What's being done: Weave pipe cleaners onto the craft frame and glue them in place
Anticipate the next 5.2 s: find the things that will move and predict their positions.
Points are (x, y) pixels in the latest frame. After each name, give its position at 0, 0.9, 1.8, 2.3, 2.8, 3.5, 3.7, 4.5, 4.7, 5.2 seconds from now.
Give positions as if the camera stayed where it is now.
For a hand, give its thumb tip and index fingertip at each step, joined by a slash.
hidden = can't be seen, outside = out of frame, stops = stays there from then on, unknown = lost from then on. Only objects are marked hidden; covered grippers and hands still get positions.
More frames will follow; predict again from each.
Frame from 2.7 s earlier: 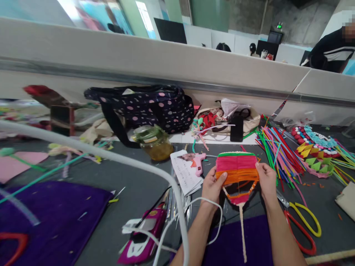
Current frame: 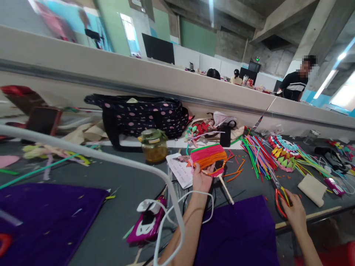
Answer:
woven pipe cleaner fan frame: (210, 160) (213, 158) (216, 159) (220, 161) (224, 163) stops
orange pipe cleaner: (241, 165) (235, 161) (225, 167) (226, 166) (228, 165) (229, 168) stops
left hand: (197, 162)/(201, 157) (200, 161)/(205, 156) (204, 162)/(209, 155) (211, 161)/(217, 157) (224, 168)/(219, 161) (222, 169)/(212, 164) (222, 169)/(213, 163) (221, 167)/(216, 163) (218, 170)/(219, 166) (222, 170)/(225, 171)
right hand: (282, 198)/(285, 190) (240, 168)/(236, 170) (233, 163)/(235, 165) (231, 166)/(233, 168) (233, 165)/(236, 166) (236, 166)/(237, 168) (238, 165)/(239, 167) (235, 166)/(236, 169) stops

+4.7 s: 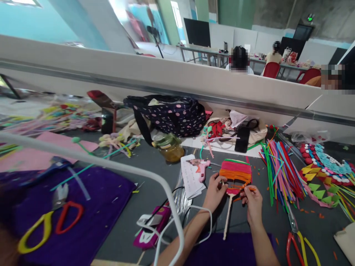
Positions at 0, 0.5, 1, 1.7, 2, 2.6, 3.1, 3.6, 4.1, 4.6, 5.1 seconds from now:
woven pipe cleaner fan frame: (235, 175) (236, 175) (233, 177) (233, 184) (233, 188) (232, 188) (232, 188) (232, 188) stops
orange pipe cleaner: (240, 190) (240, 190) (237, 192) (237, 198) (236, 202) (234, 204) (235, 203) (235, 203) (233, 203) stops
left hand: (226, 186)/(228, 181) (230, 187)/(234, 189) (227, 186)/(230, 189) (224, 193)/(227, 198) (221, 199)/(223, 204) (223, 202)/(223, 197) (223, 202)/(223, 198) (222, 202)/(222, 197) (223, 204)/(224, 200) (226, 205)/(225, 205) (229, 208)/(231, 206)
right hand: (246, 187)/(247, 189) (246, 187)/(246, 189) (245, 188)/(246, 189) (242, 198)/(238, 200) (242, 204)/(237, 204) (239, 204)/(236, 207) (240, 204)/(236, 205) (241, 205)/(241, 202) (238, 204)/(236, 204) (236, 204)/(235, 204) (234, 207)/(231, 206)

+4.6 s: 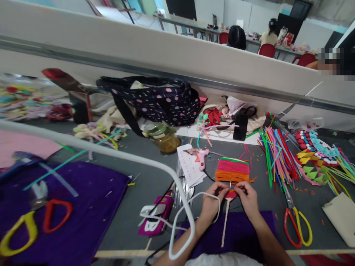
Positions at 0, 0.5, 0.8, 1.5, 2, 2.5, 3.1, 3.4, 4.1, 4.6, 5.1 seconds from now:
woven pipe cleaner fan frame: (232, 176) (233, 176) (233, 177) (233, 177) (234, 177) (235, 177) (235, 175) (235, 175) (235, 171) (235, 159) (239, 143)
orange pipe cleaner: (234, 189) (233, 190) (233, 190) (233, 192) (233, 191) (235, 190) (235, 190) (236, 188) (235, 185) (237, 175) (238, 160)
left hand: (228, 189)/(227, 190) (231, 193)/(233, 191) (233, 193)/(234, 192) (230, 194)/(232, 195) (226, 190)/(227, 192) unknown
right hand: (237, 189)/(236, 188) (235, 191)/(233, 190) (235, 191)/(233, 190) (234, 193)/(228, 192) (240, 192)/(237, 193) (247, 192)/(244, 193) (246, 190)/(245, 188) (242, 188)/(243, 185) (243, 183)/(242, 184) (247, 174)/(246, 177) (249, 157)/(249, 159)

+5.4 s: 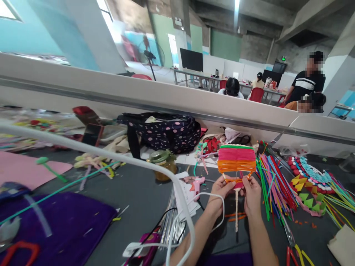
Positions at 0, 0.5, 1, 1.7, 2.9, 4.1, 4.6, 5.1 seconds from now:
woven pipe cleaner fan frame: (237, 164) (251, 168) (250, 172) (238, 171) (229, 174) stops
orange pipe cleaner: (237, 180) (250, 182) (250, 185) (236, 186) (229, 189) stops
left hand: (238, 182)/(233, 181) (191, 216)/(187, 213) (238, 262)/(242, 240) (234, 191)/(234, 185) (230, 189)/(228, 189) (225, 187)/(227, 187) (228, 189)/(229, 190) (230, 189)/(229, 191)
right hand: (245, 178)/(245, 181) (255, 181)/(256, 183) (254, 183)/(257, 185) (244, 185)/(245, 184) (233, 187)/(232, 190) stops

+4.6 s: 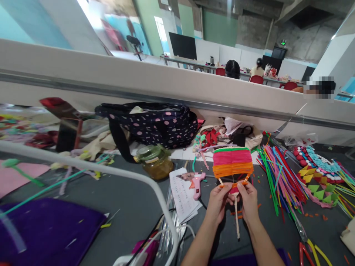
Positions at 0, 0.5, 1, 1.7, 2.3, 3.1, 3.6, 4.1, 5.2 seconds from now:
right hand: (239, 184)/(237, 186) (238, 184)/(237, 186) (243, 181)/(238, 186) (242, 182)/(241, 189) (242, 181)/(241, 185) (241, 182)/(241, 189) (241, 182)/(241, 188) (243, 181)/(242, 186) (250, 179)/(244, 182)

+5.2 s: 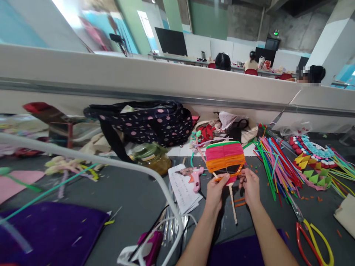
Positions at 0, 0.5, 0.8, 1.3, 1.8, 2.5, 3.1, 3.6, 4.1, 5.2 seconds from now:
woven pipe cleaner fan frame: (226, 161) (227, 161) (220, 161) (220, 159) (225, 161) (234, 164) (232, 164) (231, 165) (235, 166) (231, 165)
orange pipe cleaner: (230, 175) (230, 175) (227, 174) (227, 173) (229, 176) (235, 181) (234, 182) (233, 182) (230, 183) (233, 181)
orange pipe cleaner: (238, 200) (238, 200) (238, 200) (239, 198) (238, 171) (233, 175) (232, 176) (231, 176) (228, 177) (232, 175)
left hand: (230, 176)/(228, 175) (229, 176)/(228, 175) (224, 174)/(223, 173) (225, 174)/(224, 172) (231, 177)/(228, 170) (238, 181)/(235, 174) (237, 180)/(234, 173) (236, 180)/(231, 173) (238, 183)/(235, 177) (235, 179)/(231, 173)
right hand: (246, 169)/(241, 172) (240, 172)/(239, 177) (253, 181)/(253, 183) (252, 195)/(250, 199) (253, 175)/(252, 175) (249, 174)/(247, 177) (246, 175)/(244, 178) (245, 176)/(241, 178) (236, 179)/(231, 177) (247, 174)/(245, 174)

